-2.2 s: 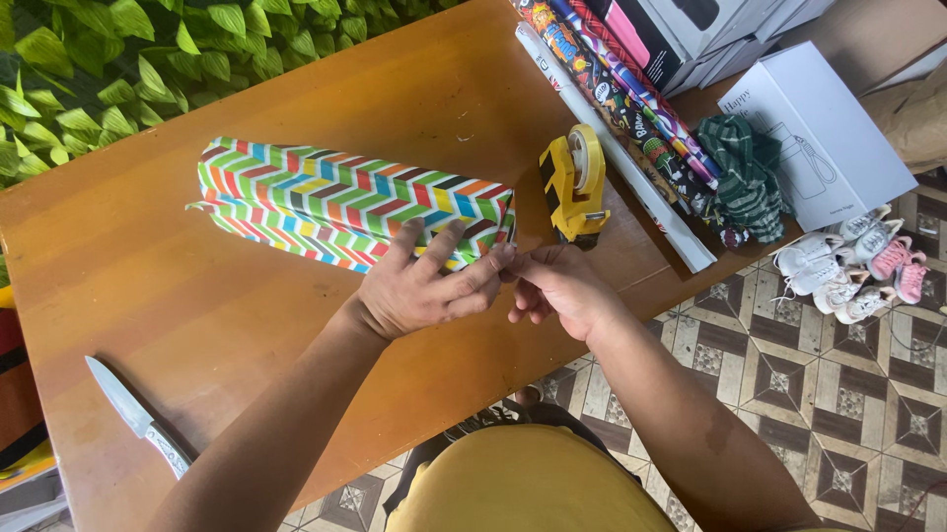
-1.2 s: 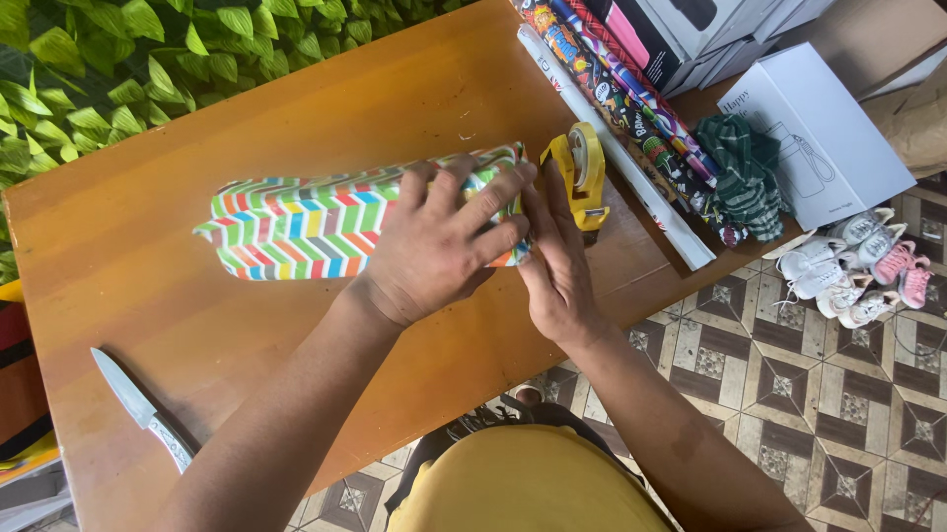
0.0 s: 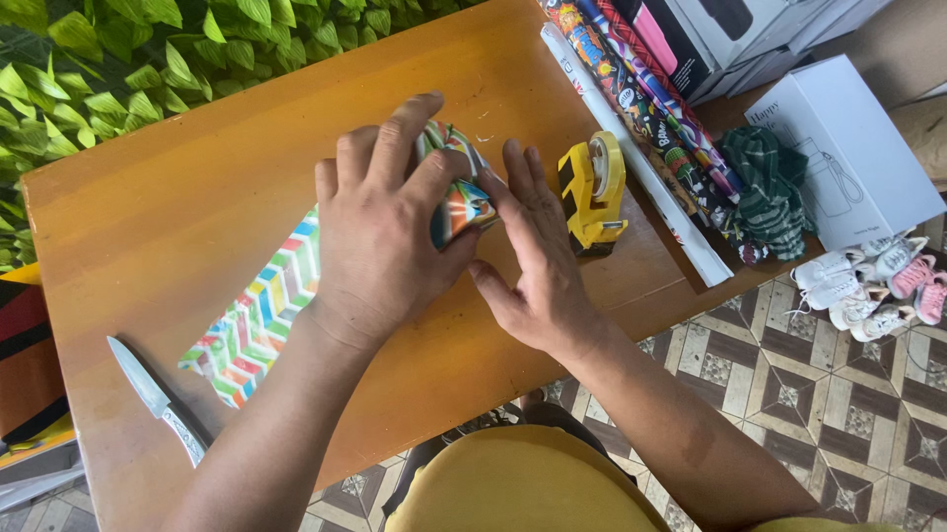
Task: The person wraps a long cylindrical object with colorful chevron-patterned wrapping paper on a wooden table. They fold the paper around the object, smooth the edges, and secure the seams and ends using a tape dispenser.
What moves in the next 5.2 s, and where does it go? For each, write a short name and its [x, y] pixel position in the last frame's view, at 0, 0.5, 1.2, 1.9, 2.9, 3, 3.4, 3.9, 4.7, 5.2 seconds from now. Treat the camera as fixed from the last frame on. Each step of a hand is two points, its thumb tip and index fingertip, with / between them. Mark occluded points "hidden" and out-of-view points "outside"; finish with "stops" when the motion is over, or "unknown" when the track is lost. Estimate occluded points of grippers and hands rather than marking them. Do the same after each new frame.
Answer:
long package wrapped in colorful chevron paper: [337, 263] [294, 320] [283, 386] [411, 357] [298, 356] [304, 357] [345, 312] [346, 259] [232, 201] [213, 201]
left hand: [465, 239]/[460, 170] [389, 257]/[345, 189] [324, 319]/[254, 255] [423, 294]/[360, 246] [346, 302]/[287, 234] [354, 295]/[293, 230] [378, 244]/[308, 180] [392, 202]/[322, 147] [302, 205]/[220, 154] [292, 210]/[215, 160]
right hand: [477, 258]/[492, 171] [409, 221]/[389, 194] [357, 271]/[338, 257] [441, 246]/[417, 233] [364, 274]/[352, 222] [364, 268]/[347, 222] [391, 209]/[371, 173] [388, 188]/[369, 125] [302, 193]/[274, 63] [315, 202]/[255, 53]

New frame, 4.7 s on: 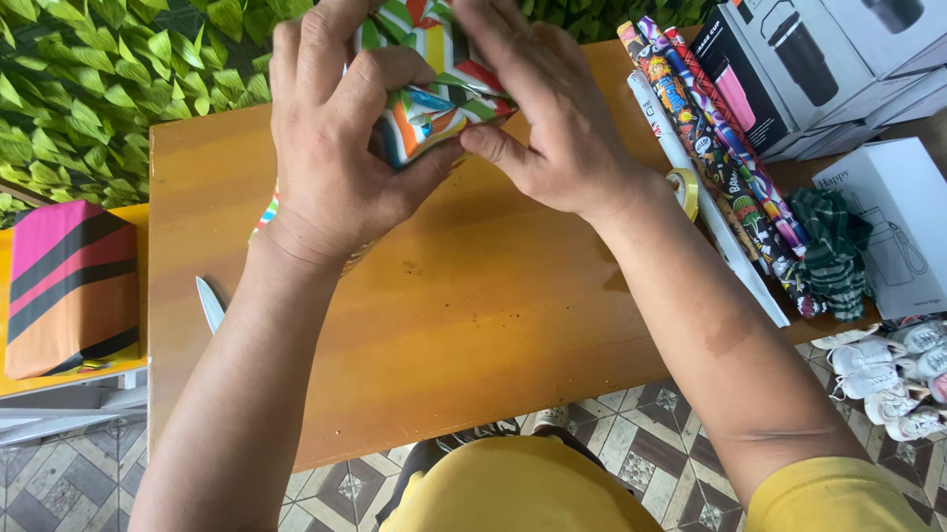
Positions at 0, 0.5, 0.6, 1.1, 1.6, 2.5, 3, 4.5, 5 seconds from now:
long package wrapped in colorful chevron paper: [400, 126] [392, 119] [397, 117] [393, 124] [409, 133] [363, 244] [360, 272] [424, 91] [468, 130]
left hand: [449, 144]/[417, 78] [443, 145]/[421, 76] [451, 143]/[422, 66] [446, 126]/[393, 66] [453, 123]/[401, 74] [466, 178]/[446, 116] [485, 217]/[463, 173] [457, 163]/[419, 40] [491, 194]/[473, 109]
right hand: [453, 133]/[464, 24] [462, 143]/[468, 5] [462, 137]/[471, 7] [474, 85]/[496, 22] [474, 93]/[476, 58] [472, 165]/[489, 111] [486, 211]/[485, 187] [478, 122]/[512, 32] [515, 175]/[550, 97]

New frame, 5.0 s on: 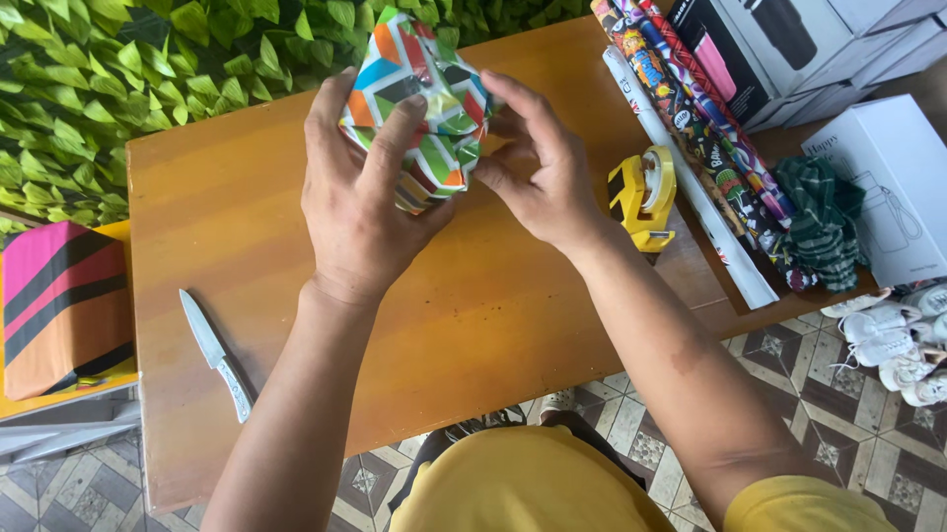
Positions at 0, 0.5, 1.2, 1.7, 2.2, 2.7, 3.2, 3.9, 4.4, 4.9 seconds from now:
long package wrapped in colorful chevron paper: [417, 126] [394, 160] [398, 207] [394, 208] [389, 208] [391, 210] [468, 169] [465, 166] [448, 175] [448, 176]
left hand: [451, 189]/[413, 105] [476, 187]/[506, 152] [489, 272]/[516, 204] [498, 257]/[524, 214] [498, 255]/[526, 212] [499, 252]/[535, 204] [507, 231]/[557, 183] [509, 229]/[551, 177] [493, 236]/[544, 195] [502, 229]/[538, 176]
right hand: [473, 168]/[498, 84] [714, 203]/[715, 200] [661, 232]/[655, 239] [674, 231]/[669, 235] [667, 255]/[666, 260] [658, 258]/[657, 265] [654, 259]/[653, 264] [665, 268]/[661, 264] [574, 220]/[574, 227] [603, 239]/[591, 241]

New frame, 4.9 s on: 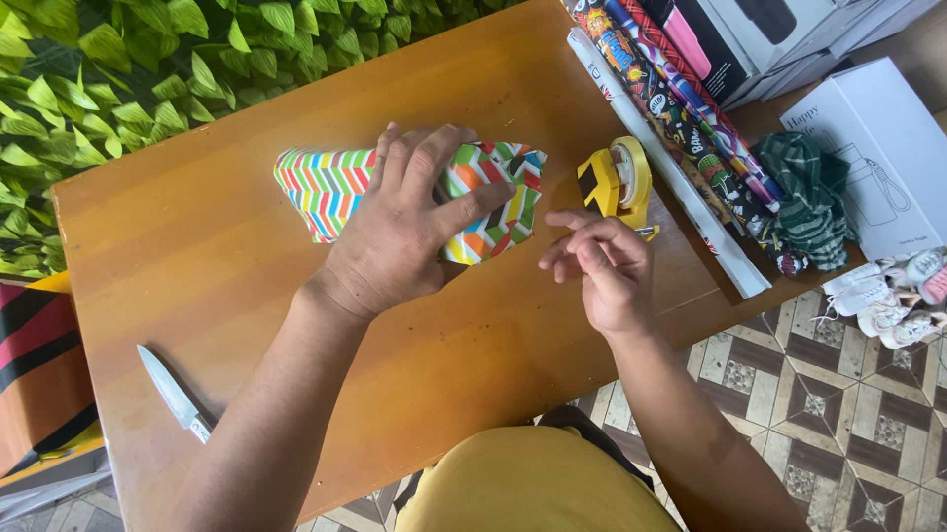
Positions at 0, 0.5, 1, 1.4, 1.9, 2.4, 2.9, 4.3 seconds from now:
long package wrapped in colorful chevron paper: [405, 199] [398, 203] [395, 206] [393, 210] [392, 217] [402, 229] [421, 237] [391, 247]
left hand: [472, 247]/[504, 191] [464, 254]/[501, 203] [457, 264]/[512, 219] [458, 274]/[523, 232] [458, 281]/[520, 250] [484, 290]/[529, 246] [492, 301]/[526, 226] [393, 230]/[329, 186]
right hand: [580, 245]/[567, 248] [553, 234]/[548, 244] [531, 235]/[528, 244] [528, 237]/[527, 251] [525, 249]/[539, 266] [539, 252]/[522, 205] [555, 247]/[521, 180] [513, 253]/[510, 204]

